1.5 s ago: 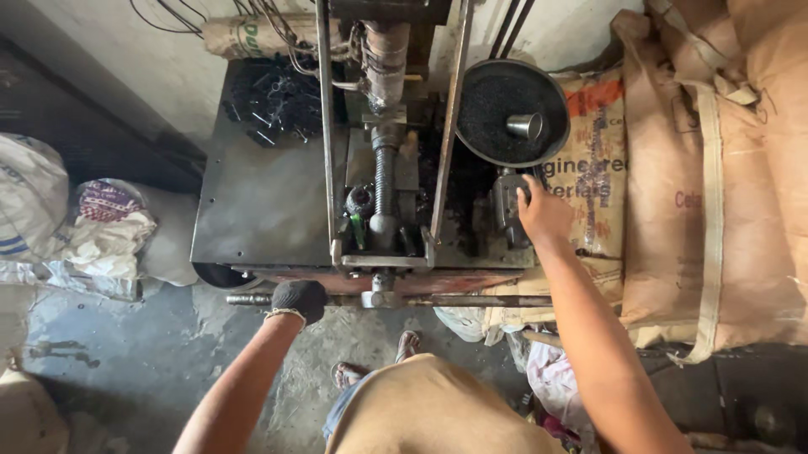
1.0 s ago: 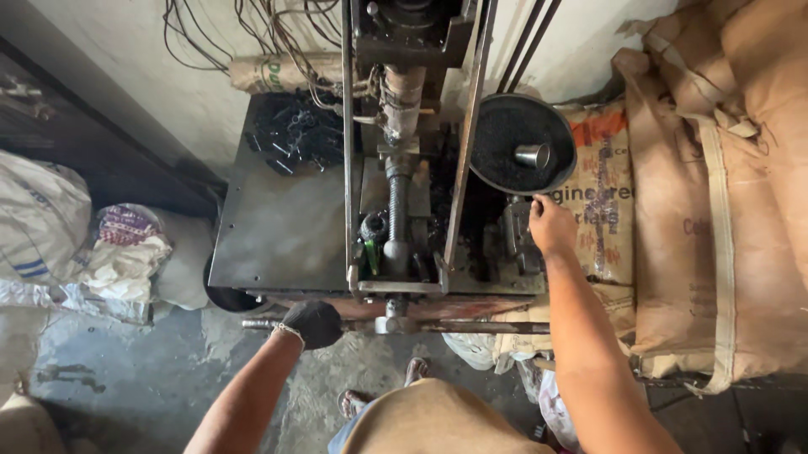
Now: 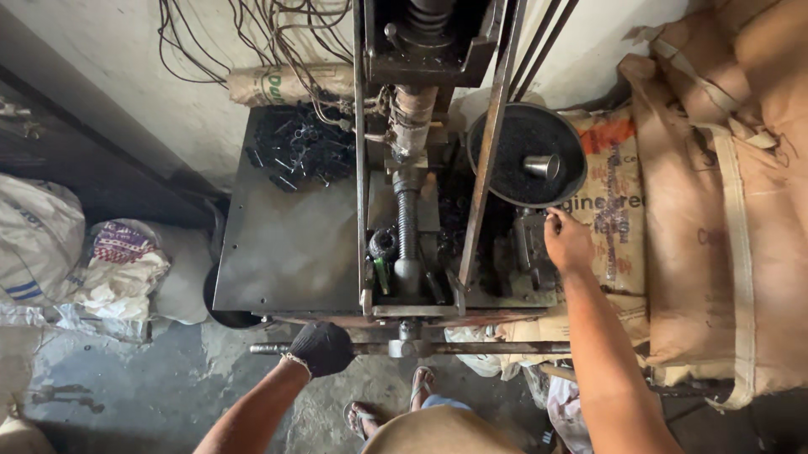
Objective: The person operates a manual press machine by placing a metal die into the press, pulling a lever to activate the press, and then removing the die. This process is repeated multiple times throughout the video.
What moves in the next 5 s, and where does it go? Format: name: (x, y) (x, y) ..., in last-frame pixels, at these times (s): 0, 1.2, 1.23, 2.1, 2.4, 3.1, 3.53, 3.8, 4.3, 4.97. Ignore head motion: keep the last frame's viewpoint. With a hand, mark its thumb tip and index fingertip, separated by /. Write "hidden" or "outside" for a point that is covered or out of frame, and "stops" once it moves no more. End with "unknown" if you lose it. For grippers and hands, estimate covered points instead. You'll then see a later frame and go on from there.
long steel vise handle bar: (407, 348) (408, 345) (408, 345) (410, 339) (414, 335) (413, 333) (417, 333) (421, 341) (423, 352) (422, 348)
switch lever with red band: (552, 219) (556, 219) (555, 218) (562, 215) (573, 249) (574, 241) (571, 235) stops
left hand: (349, 351)/(340, 354) (352, 349)/(340, 351) (352, 349)/(341, 351) (354, 340)/(346, 340) (357, 335)/(349, 334) (353, 339)/(342, 334) (316, 332)/(309, 326) (316, 339)/(305, 336) stops
right hand: (551, 217)/(550, 209) (554, 217)/(552, 208) (554, 217)/(552, 208) (577, 202)/(578, 190) (557, 264)/(563, 256) (570, 274)/(571, 263) (572, 267)/(578, 249) (509, 205)/(508, 198) (456, 178)/(455, 182) (453, 180)/(454, 182)

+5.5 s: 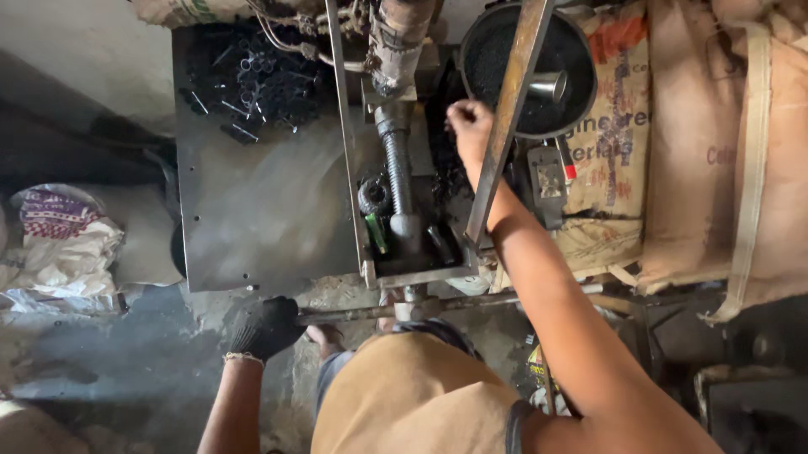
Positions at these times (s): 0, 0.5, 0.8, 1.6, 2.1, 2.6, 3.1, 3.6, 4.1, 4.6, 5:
long steel vise handle bar: (414, 309) (412, 298) (414, 296) (454, 312) (393, 323) (442, 309) (464, 316) (447, 318) stops
metal die block: (390, 93) (390, 93) (390, 93) (390, 93) (390, 93) (390, 93) (390, 93) (375, 113) (377, 118) (327, 180) (283, 226)
square metal die plate: hidden hidden hidden hidden hidden hidden hidden hidden hidden (323, 185) (286, 228)
left hand: (304, 321)/(293, 319) (300, 318)/(287, 312) (300, 316)/(284, 311) (330, 321)/(321, 321) (315, 298)/(323, 288) (280, 285)/(287, 274) (277, 287)/(286, 275) (357, 144)/(340, 117) (367, 108)/(342, 98) (293, 193)/(278, 165) (267, 256)/(241, 214)

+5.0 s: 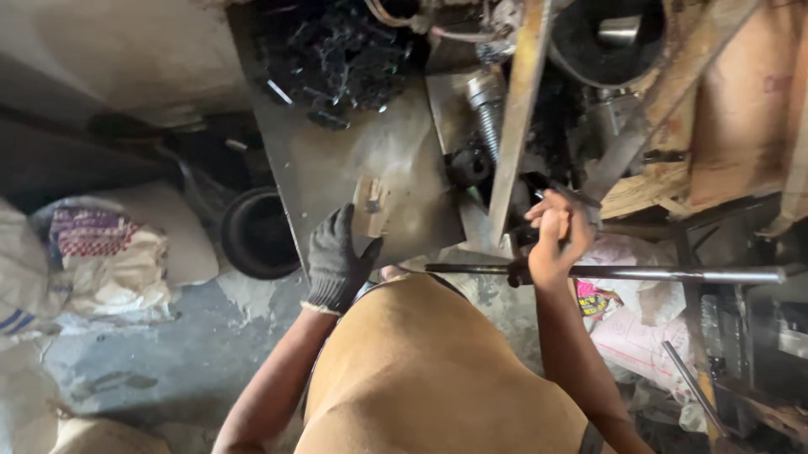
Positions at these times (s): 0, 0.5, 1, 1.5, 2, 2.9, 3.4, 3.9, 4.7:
metal die block: (370, 207) (369, 213) (377, 203) (412, 205) (385, 217) (347, 226) (351, 231) (356, 238) (359, 218)
square metal die plate: (380, 209) (381, 206) (388, 193) (417, 209) (395, 192) (395, 192) (395, 192) (399, 204) (388, 216)
small black molded plastic part: hidden hidden hidden hidden hidden (368, 205) (384, 97) hidden hidden
left hand: (381, 243)/(346, 204) (372, 246)/(340, 191) (396, 220)/(369, 178) (428, 230)/(421, 161) (393, 238)/(379, 176) (362, 253)/(317, 200) (367, 260)/(324, 204) (374, 265)/(328, 209) (357, 251)/(340, 199)
right hand: (541, 212)/(534, 197) (625, 224)/(548, 200) (561, 197)/(549, 193) (540, 199)/(534, 195) (523, 213)/(520, 204) (387, 208)/(384, 202) (384, 88)/(385, 71) (434, 209)/(387, 175) (390, 244)/(396, 186)

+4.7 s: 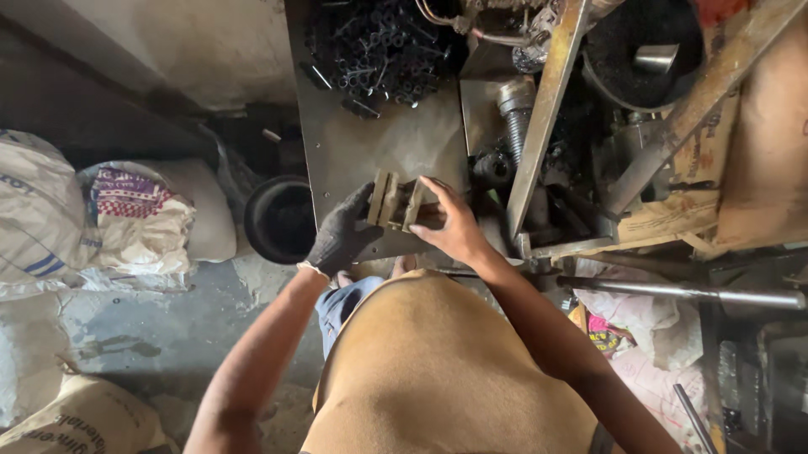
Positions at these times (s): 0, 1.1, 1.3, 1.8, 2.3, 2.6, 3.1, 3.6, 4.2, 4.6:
long steel vise handle bar: (631, 288) (631, 288) (631, 288) (631, 288) (631, 288) (611, 281) (515, 287) (570, 282) (557, 294) (540, 289)
metal die block: (388, 201) (483, 95) (484, 87) (493, 81) (500, 68) (509, 79) stops
square metal die plate: (414, 204) (492, 103) hidden hidden hidden hidden hidden hidden hidden hidden
left hand: (380, 234)/(372, 183) (476, 127)/(449, 96) (465, 93)/(455, 76) (490, 93)/(478, 88) (495, 87)/(489, 86) (461, 143)/(462, 121) (378, 241)/(378, 222) (378, 245)/(382, 232) (441, 308)/(437, 294) (418, 307)/(404, 306)
right hand: (413, 230)/(426, 176) (565, 207)/(576, 193) (562, 206)/(572, 194) (571, 208)/(572, 204) (568, 204)/(568, 202) (639, 253)/(648, 235) (577, 286)/(586, 271) (576, 317)/(564, 298) (750, 266)/(763, 258) (716, 250)/(708, 245)

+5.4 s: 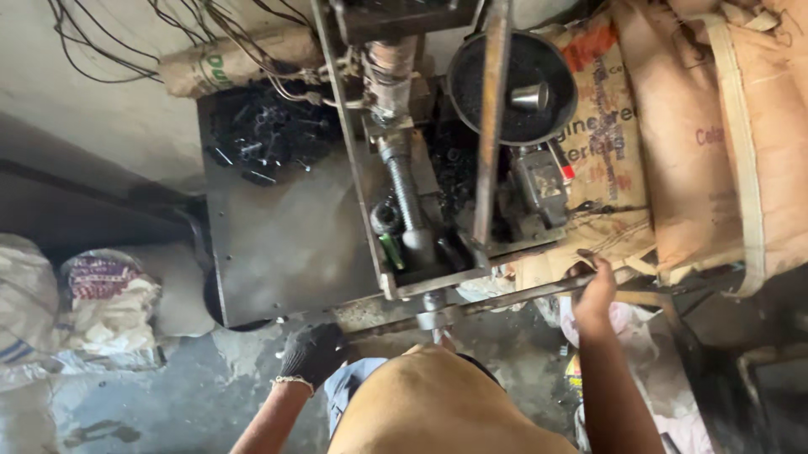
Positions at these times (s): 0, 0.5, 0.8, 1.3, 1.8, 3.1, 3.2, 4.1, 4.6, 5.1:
switch lever with red band: (567, 170) (570, 187) (534, 164) (534, 161) (539, 161) (549, 163) (549, 164) (553, 162) (573, 164) (569, 179)
left hand: (350, 347)/(342, 341) (367, 341)/(364, 341) (369, 341)/(364, 343) (378, 343)/(365, 347) (383, 348)/(371, 352) (381, 345)/(367, 350) (381, 346)/(367, 350) (380, 346)/(369, 347) (382, 340)/(367, 346) (380, 329)/(369, 330)
right hand: (598, 257)/(582, 252) (585, 211)/(589, 199) (542, 180)/(544, 166) (541, 165)/(539, 159) (543, 166)/(542, 159) (547, 165)/(545, 157) (548, 165)/(545, 157) (553, 162)/(547, 155) (582, 157)/(575, 143) (559, 204)/(568, 192)

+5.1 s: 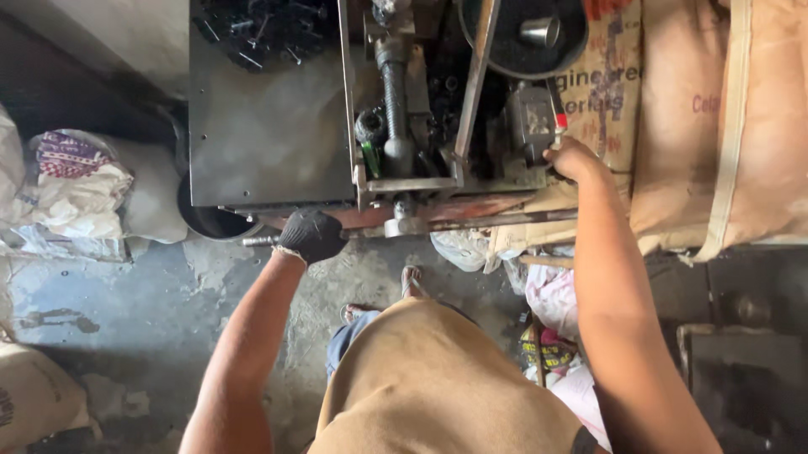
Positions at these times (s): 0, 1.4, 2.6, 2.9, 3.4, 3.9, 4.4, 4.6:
long steel vise handle bar: (405, 227) (412, 236) (413, 233) (415, 236) (417, 233) (411, 222) (430, 230) (436, 238)
switch lever with red band: (561, 122) (567, 103) (567, 103) (567, 103) (567, 103) (567, 103) hidden hidden
left hand: (344, 235)/(333, 237) (307, 238)/(294, 239) (310, 233)/(302, 234) (310, 236)/(301, 239) (306, 239)/(299, 240) (300, 237)/(289, 233) (308, 248)/(298, 249) (325, 254)/(319, 255)
right hand: (546, 144)/(558, 135) (438, 53)/(436, 45) (421, 23)/(427, 17) (407, 31)/(415, 24) outside outside (650, 176)/(620, 189) (686, 180)/(653, 197)

